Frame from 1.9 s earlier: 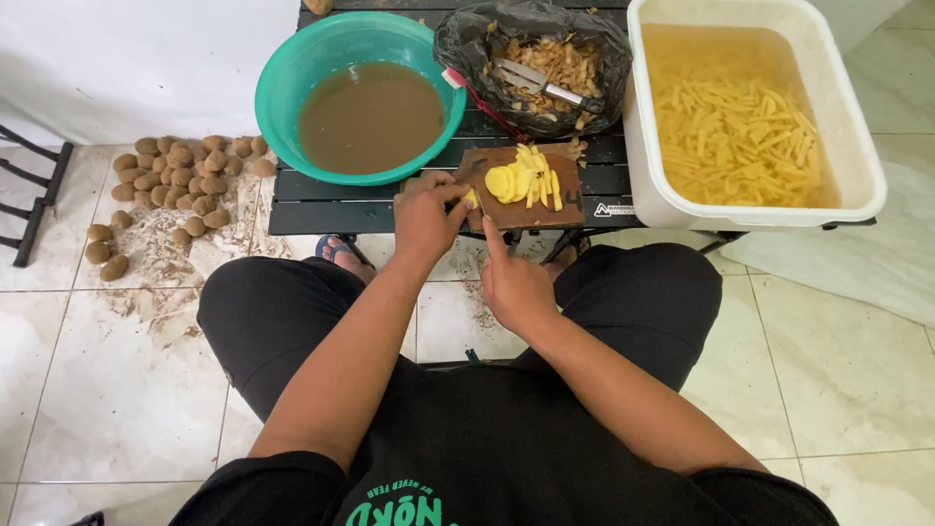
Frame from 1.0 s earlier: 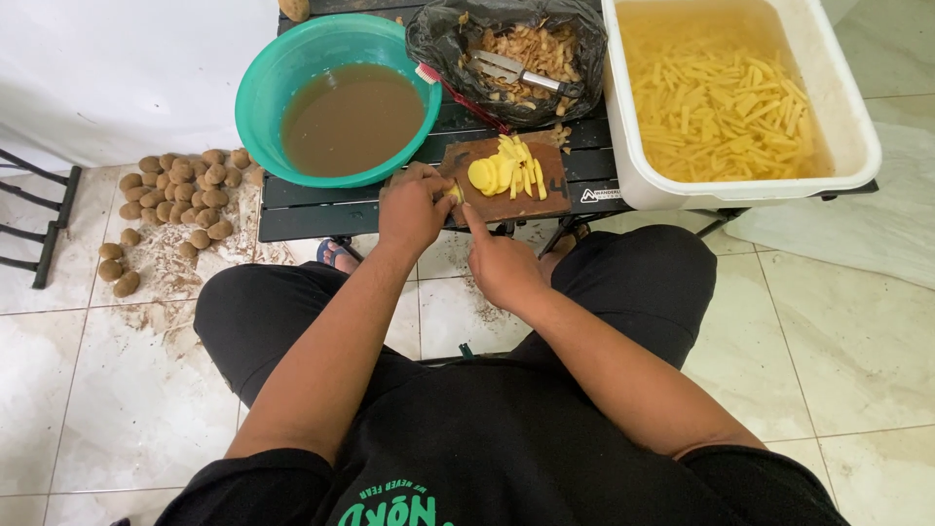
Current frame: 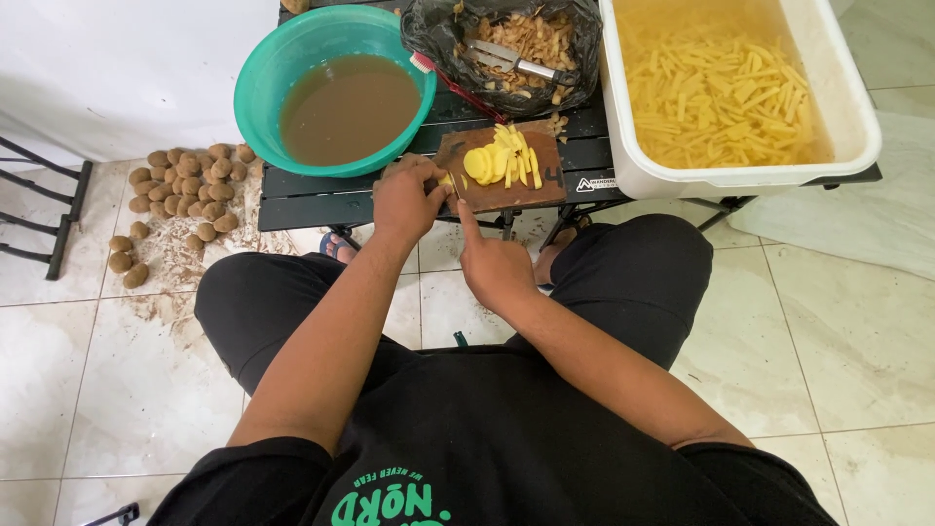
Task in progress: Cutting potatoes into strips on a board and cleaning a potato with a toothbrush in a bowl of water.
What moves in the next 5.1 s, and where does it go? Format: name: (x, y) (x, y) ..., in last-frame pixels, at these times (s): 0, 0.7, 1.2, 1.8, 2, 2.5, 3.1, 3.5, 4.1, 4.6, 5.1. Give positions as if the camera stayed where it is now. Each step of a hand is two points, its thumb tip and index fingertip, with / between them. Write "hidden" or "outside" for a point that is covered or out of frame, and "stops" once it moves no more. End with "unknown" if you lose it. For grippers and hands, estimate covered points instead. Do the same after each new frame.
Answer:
right hand: (468, 249)/(466, 201) (458, 236)/(457, 190) (468, 246)/(467, 199) (463, 250)/(460, 202) (458, 245)/(457, 198) (460, 249)/(459, 202) (463, 252)/(460, 205) (461, 251)/(459, 204) (458, 250)/(457, 202) (450, 239)/(451, 194) (464, 262)/(457, 212)

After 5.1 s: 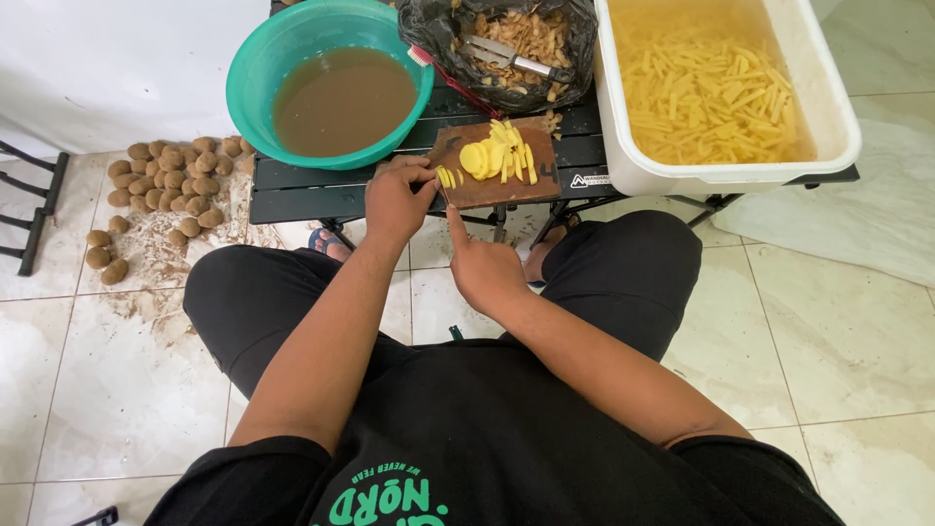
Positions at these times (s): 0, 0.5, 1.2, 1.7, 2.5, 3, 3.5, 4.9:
knife with orange handle: (450, 209) (464, 219) (492, 218) (490, 219) (494, 219) (491, 214) (471, 212) (462, 191)
yellow potato slice: (440, 175) (441, 176) (447, 174) (451, 149) stops
yellow potato slice: hidden hidden hidden (470, 159) (468, 157) (442, 181) stops
left hand: (436, 180)/(435, 175) (437, 181)/(436, 174) (454, 177)/(445, 168) (450, 156)/(446, 144) (477, 168)/(472, 142) (443, 179)/(434, 155) (449, 193)/(443, 174) (446, 192)/(442, 177)
right hand: (460, 255)/(454, 205) (478, 259)/(470, 214) (503, 255)/(493, 214) (501, 257)/(492, 215) (504, 254)/(497, 212) (502, 253)/(492, 210) (479, 251)/(473, 209) (464, 227)/(464, 184)

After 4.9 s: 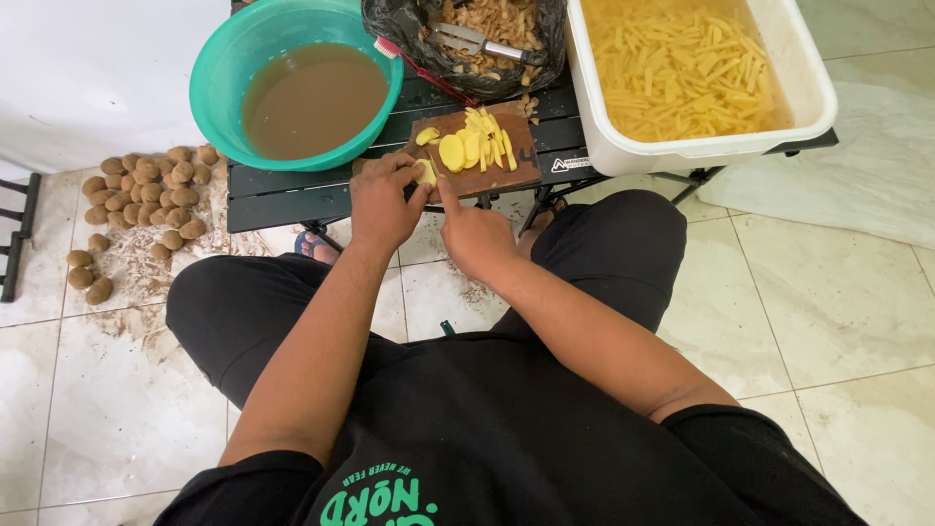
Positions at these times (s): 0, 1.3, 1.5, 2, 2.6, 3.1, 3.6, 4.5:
knife with orange handle: (443, 183) (438, 195) (436, 191) (437, 191) (444, 208) (435, 194) (430, 180) (442, 212)
right hand: (448, 219)/(444, 175) (449, 241)/(443, 192) (447, 237)/(439, 188) (445, 235)/(440, 187) (452, 258)/(448, 206) (446, 241)/(439, 193) (442, 224)/(435, 180) (456, 264)/(448, 212)

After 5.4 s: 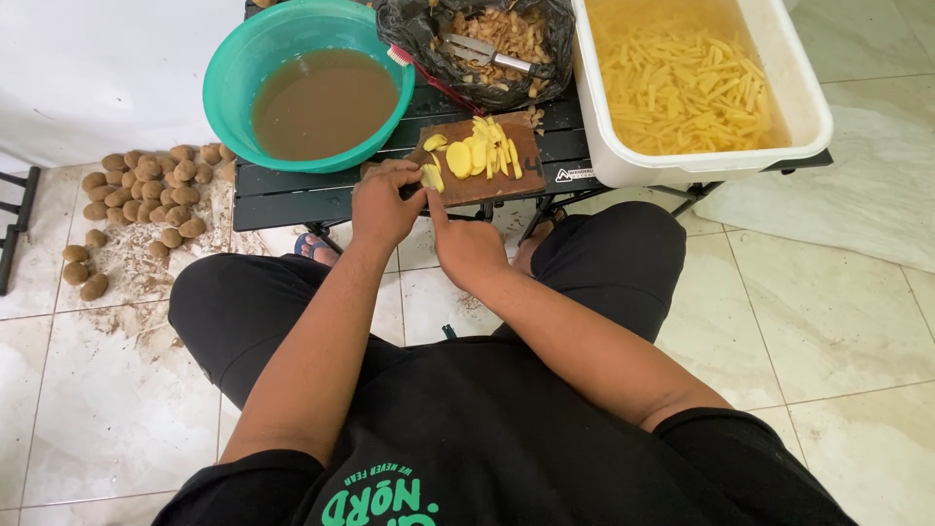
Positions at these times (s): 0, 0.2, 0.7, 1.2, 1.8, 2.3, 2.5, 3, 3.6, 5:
knife with orange handle: (432, 193) (433, 192) (446, 217) (441, 212) (435, 200) (434, 199) (444, 210) (457, 216) (459, 207) (451, 198)
yellow potato slice: (459, 159) (459, 159) (459, 159) (459, 159) (459, 159) (459, 159) (459, 159) (459, 159) (435, 155) (431, 172)
left hand: (429, 190)/(421, 174) (426, 189)/(421, 174) (425, 188)/(420, 172) (425, 185)/(420, 174) (425, 187)/(421, 176) (424, 186)/(420, 174) (425, 184)/(421, 173) (452, 177)/(442, 135) (443, 181)/(430, 134) (438, 185)/(430, 172)
right hand: (442, 235)/(436, 191) (443, 233)/(437, 189) (459, 267)/(451, 217) (453, 261)/(446, 211) (444, 247)/(440, 199) (446, 241)/(438, 196) (464, 253)/(454, 209) (475, 252)/(462, 213) (475, 244)/(463, 203) (459, 243)/(455, 194)

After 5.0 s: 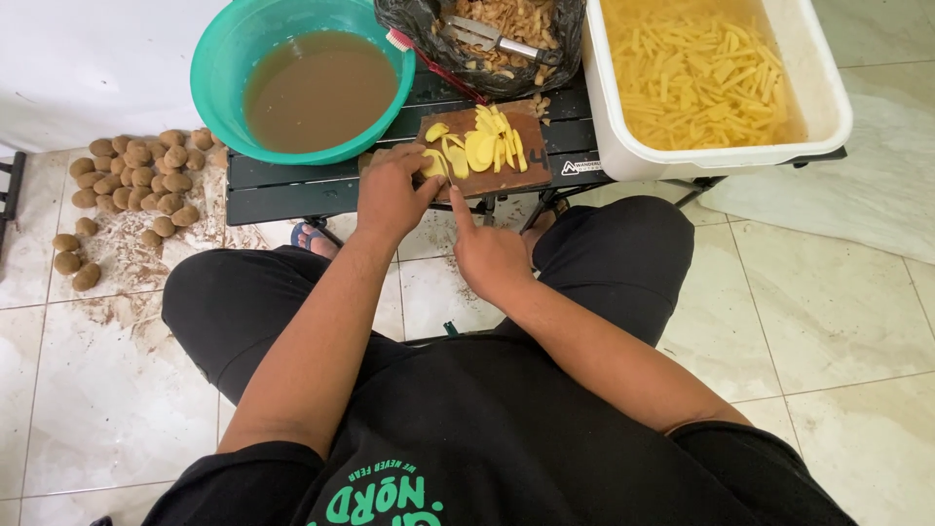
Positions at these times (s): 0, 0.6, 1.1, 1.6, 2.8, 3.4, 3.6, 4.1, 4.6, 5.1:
knife with orange handle: (454, 191) (446, 183) (450, 183) (453, 194) (444, 187) (446, 194) (443, 189) (436, 178) (444, 186) (438, 186)
right hand: (462, 238)/(458, 188) (458, 230)/(449, 181) (464, 232)/(458, 186) (464, 244)/(459, 192) (454, 237)/(449, 189) (454, 242)/(450, 190) (448, 238)/(445, 188) (444, 218)/(443, 173) (451, 234)/(450, 185) (446, 234)/(443, 182)

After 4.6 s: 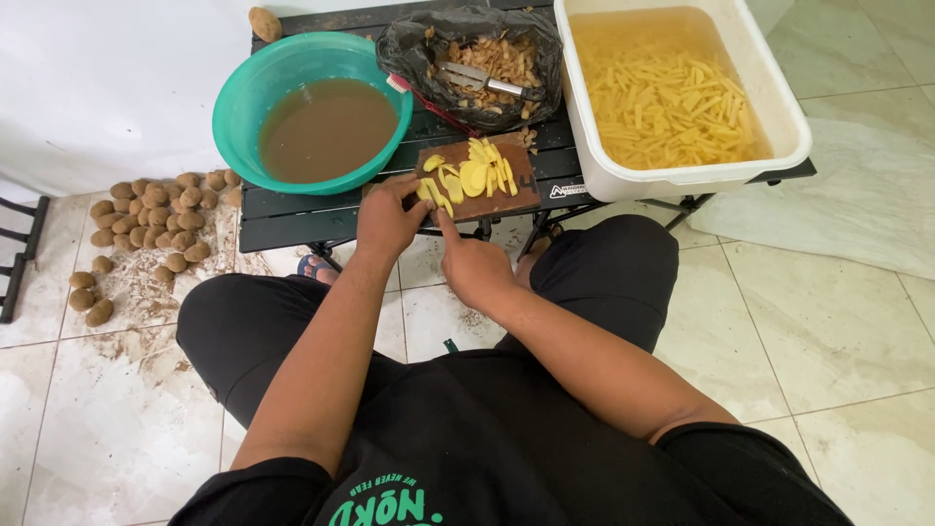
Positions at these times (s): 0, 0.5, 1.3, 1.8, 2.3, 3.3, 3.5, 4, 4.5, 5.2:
knife with orange handle: (440, 210) (434, 210) (428, 206) (438, 217) (433, 214) (436, 222) (439, 225) (442, 227) (440, 221) (420, 211)
yellow potato slice: (472, 177) (472, 177) (472, 177) (472, 177) (472, 177) (472, 177) (472, 177) (470, 181) (453, 156) (381, 205)
left hand: (428, 201)/(418, 182) (427, 203)/(419, 187) (422, 204)/(418, 187) (422, 197)/(418, 185) (423, 199)/(418, 188) (422, 200)/(417, 190) (423, 193)/(422, 174) (471, 202)/(474, 160) (449, 158)/(455, 138) (372, 205)/(370, 186)
right hand: (448, 255)/(445, 210) (443, 254)/(439, 206) (438, 245)/(434, 205) (449, 260)/(443, 214) (443, 259)/(439, 212) (452, 271)/(443, 225) (453, 270)/(445, 226) (455, 263)/(447, 228) (454, 257)/(445, 221) (433, 247)/(425, 211)

